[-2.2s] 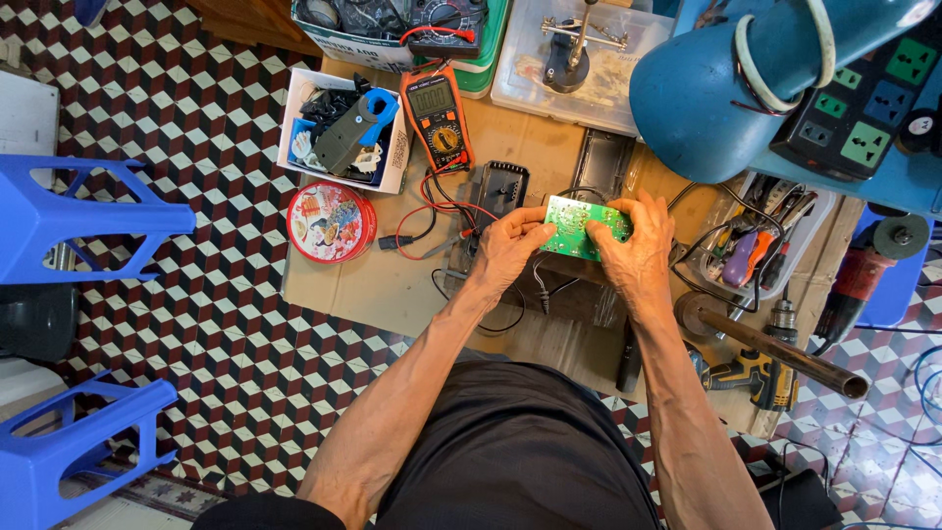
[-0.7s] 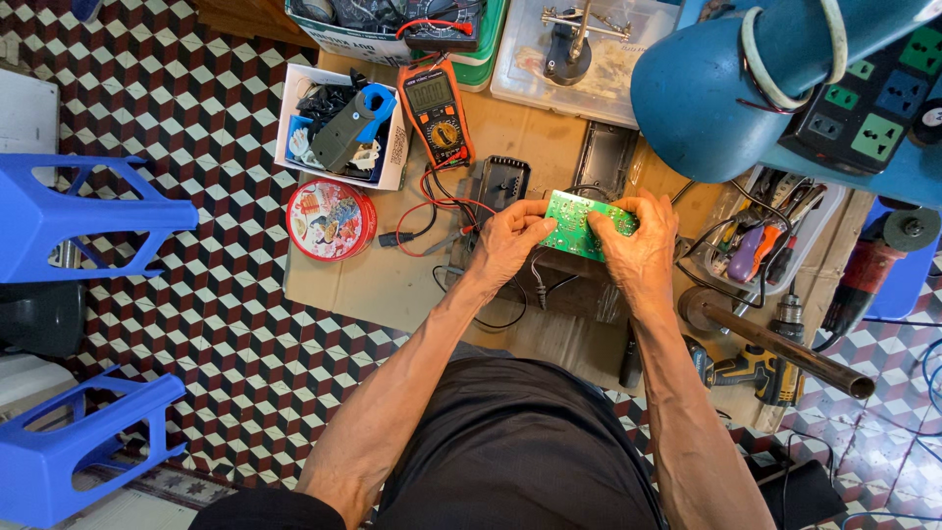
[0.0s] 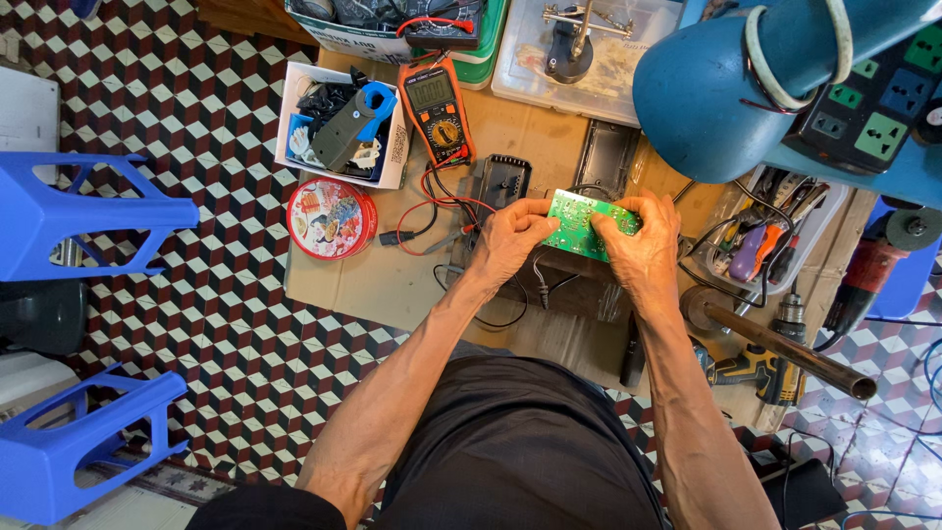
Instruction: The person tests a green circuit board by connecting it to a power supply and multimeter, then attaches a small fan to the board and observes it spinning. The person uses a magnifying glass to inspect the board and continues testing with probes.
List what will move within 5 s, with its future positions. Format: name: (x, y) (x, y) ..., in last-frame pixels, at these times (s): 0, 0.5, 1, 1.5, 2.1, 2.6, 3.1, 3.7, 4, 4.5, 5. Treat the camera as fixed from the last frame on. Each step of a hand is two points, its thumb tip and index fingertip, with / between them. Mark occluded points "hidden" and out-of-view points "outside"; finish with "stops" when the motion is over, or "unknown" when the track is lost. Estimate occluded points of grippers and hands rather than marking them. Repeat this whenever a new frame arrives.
red and black multimeter probes: (459, 234) (459, 234) (459, 234) (459, 234) (459, 234) (459, 234) (459, 234) (459, 234) (472, 264) (445, 248) (457, 235)
left hand: (553, 223)/(553, 209) (547, 222)/(556, 205) (544, 232)/(551, 203) (539, 226)/(545, 201) (537, 223)/(553, 209) (545, 254)/(539, 232) (559, 254)/(552, 247) (434, 263)/(439, 269) (473, 284)/(478, 267) (430, 274)/(428, 253) (454, 246)/(446, 239)
right hand: (596, 220)/(615, 209) (594, 225)/(617, 209) (607, 222)/(625, 199) (692, 280)/(704, 257) (649, 394)/(665, 380) (655, 389)/(655, 367) (614, 391)/(631, 371) (593, 401)/(604, 384) (598, 430)/(609, 416) (588, 411)/(601, 395) (579, 415)/(594, 398)

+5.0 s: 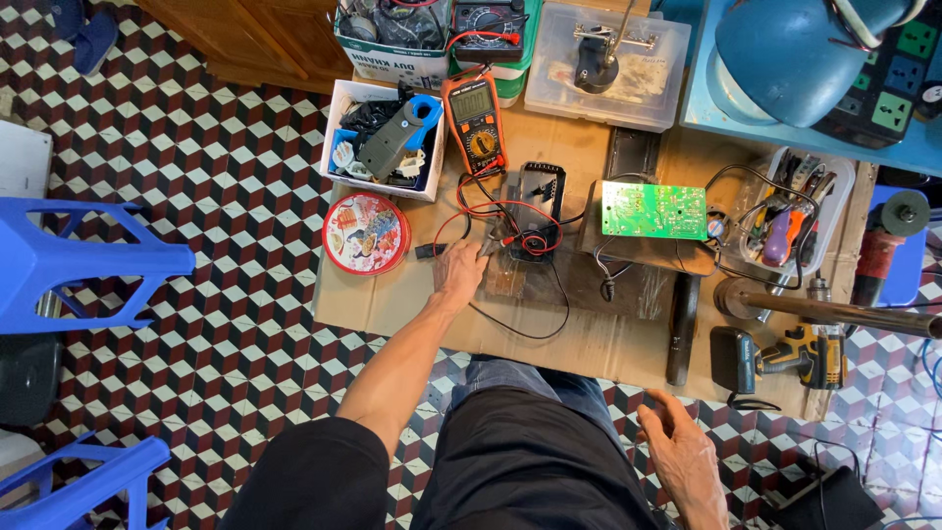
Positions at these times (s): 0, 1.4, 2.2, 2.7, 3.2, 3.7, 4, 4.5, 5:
green circuit board: (653, 211) (653, 211) (653, 211) (653, 211) (639, 210) (647, 226) (642, 225) (643, 219) (635, 218)
red and black multimeter probes: (490, 247) (610, 272) outside (785, 328) (763, 266) (744, 259) (735, 254) (770, 262) (718, 229)
left hand: (489, 258)/(480, 252) (602, 315)/(607, 289) (498, 306)/(511, 297) (600, 299)/(593, 239) (632, 243)/(627, 193) (621, 252)/(657, 195) (618, 256)/(651, 195) (610, 251)/(616, 171) (608, 246)/(577, 197)
right hand: (643, 409)/(651, 394) (620, 329)/(602, 298) outside/(941, 390) (746, 323)/(741, 319) (730, 256)/(724, 261) (714, 253)/(708, 260) (704, 250)/(703, 257) (736, 250)/(732, 252) (694, 229)/(690, 228)

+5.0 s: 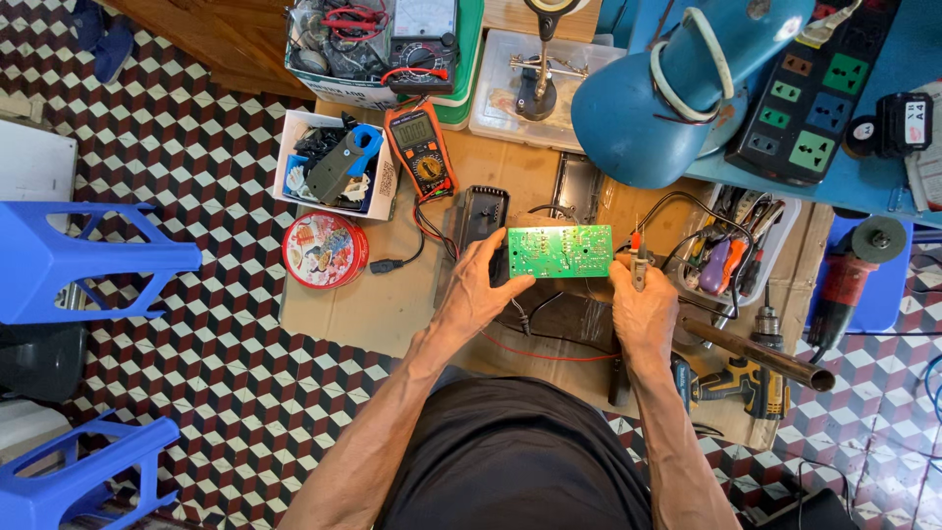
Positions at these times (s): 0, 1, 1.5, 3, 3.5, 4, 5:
green circuit board: (559, 252) (515, 245) (566, 279) (561, 270) stops
red and black multimeter probes: (640, 265) (587, 277) (644, 307) stops
small black cooling fan: (634, 268) (634, 268) (634, 268) (567, 223) (564, 220) stops
left hand: (528, 279)/(503, 229) (460, 235)/(457, 216) (513, 269)/(514, 248) (562, 210)/(558, 221) (561, 206)/(561, 210) (562, 207)/(562, 210) (553, 195)/(549, 186)
right hand: (617, 265)/(619, 261) (565, 279)/(568, 268) (616, 308)/(616, 301) (612, 300)/(608, 298) stops

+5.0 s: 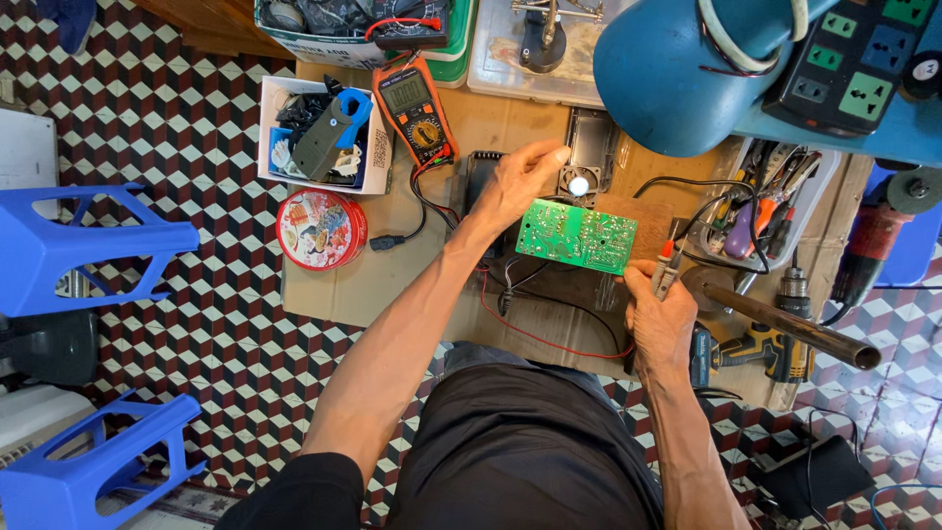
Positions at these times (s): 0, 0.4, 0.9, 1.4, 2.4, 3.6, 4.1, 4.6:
green circuit board: (575, 237) (578, 235) (576, 231) (569, 225) (605, 213) (582, 196) stops
red and black multimeter probes: (665, 268) (668, 262) (673, 252) (667, 244) (714, 212) (684, 199) stops
left hand: (566, 154)/(560, 143) (562, 275)/(564, 194) (558, 267)/(557, 196) (554, 263)/(553, 190) (595, 247)/(593, 170) (591, 231)/(586, 142) (586, 235)/(577, 166) (586, 236)/(585, 170)
right hand: (632, 269)/(627, 268) (630, 261)/(624, 261) (636, 250)/(631, 248) (630, 243)/(625, 242) (668, 215)/(663, 209) (636, 207)/(629, 201) stops

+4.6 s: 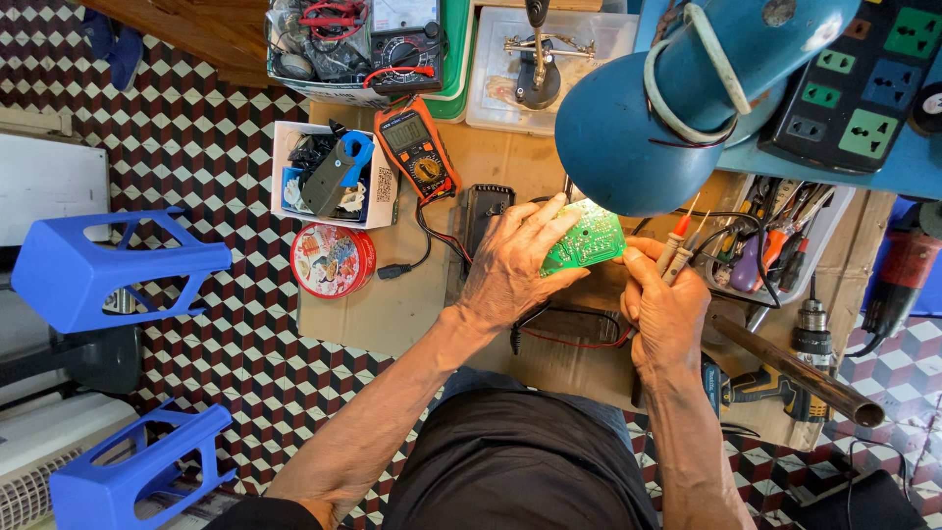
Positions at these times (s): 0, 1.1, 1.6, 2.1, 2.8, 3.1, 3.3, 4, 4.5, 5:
green circuit board: (575, 241) (487, 209) (480, 226) (551, 249) (557, 240) (554, 238) (549, 239) (541, 239) stops
red and black multimeter probes: (676, 250) (580, 345) (572, 347) (572, 347) (572, 347) (572, 347) (572, 347) (572, 347) (572, 347) hidden
small black cooling fan: (524, 232) (524, 232) (537, 243) (621, 327) (595, 333) (577, 325) (610, 310) (616, 292) (614, 275) (613, 276)
left hand: (579, 275)/(574, 212) (477, 215)/(483, 172) (449, 243)/(482, 205) (528, 237)/(562, 238) (525, 227)/(558, 232) (522, 222)/(559, 234) (519, 217)/(562, 225) (513, 215)/(561, 223) (507, 215)/(554, 219) (505, 220)/(554, 225)
right hand: (633, 252)/(626, 244) (575, 355)/(586, 356) (589, 224)/(573, 209) (644, 292)/(606, 287) (596, 315)/(580, 290) (572, 321)/(552, 283) (616, 291)/(601, 261) (619, 269)/(624, 252) (625, 291)/(653, 259) (518, 343)/(513, 327)

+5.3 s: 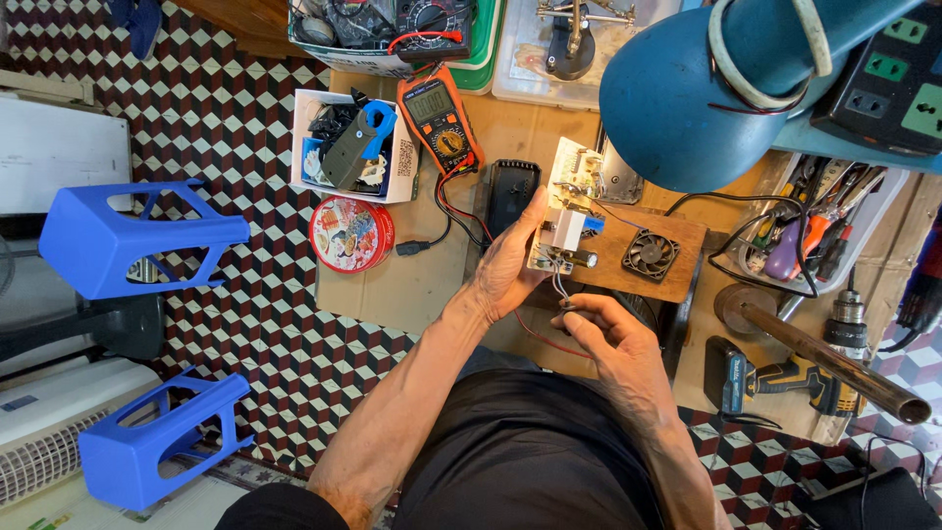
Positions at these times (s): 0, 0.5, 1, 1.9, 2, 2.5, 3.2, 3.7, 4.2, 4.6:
green circuit board: (567, 206) (578, 215) (586, 220) (605, 217) (606, 216) (597, 216) (621, 234) (626, 237) stops
left hand: (537, 195)/(578, 204) (554, 204)/(584, 199) (571, 212)/(583, 195) (605, 205)/(587, 180) (582, 202)/(584, 180) (558, 214)/(569, 182) (571, 248)/(578, 214) (576, 280)/(578, 258) (570, 271)/(580, 258) (577, 262)/(583, 257)
right hand: (573, 319)/(564, 303) (582, 312)/(581, 286) (597, 289)/(589, 278) (604, 293)/(603, 274) (607, 292)/(604, 273) (612, 291)/(606, 268) (638, 288)/(627, 277) (638, 297)/(626, 284) stops

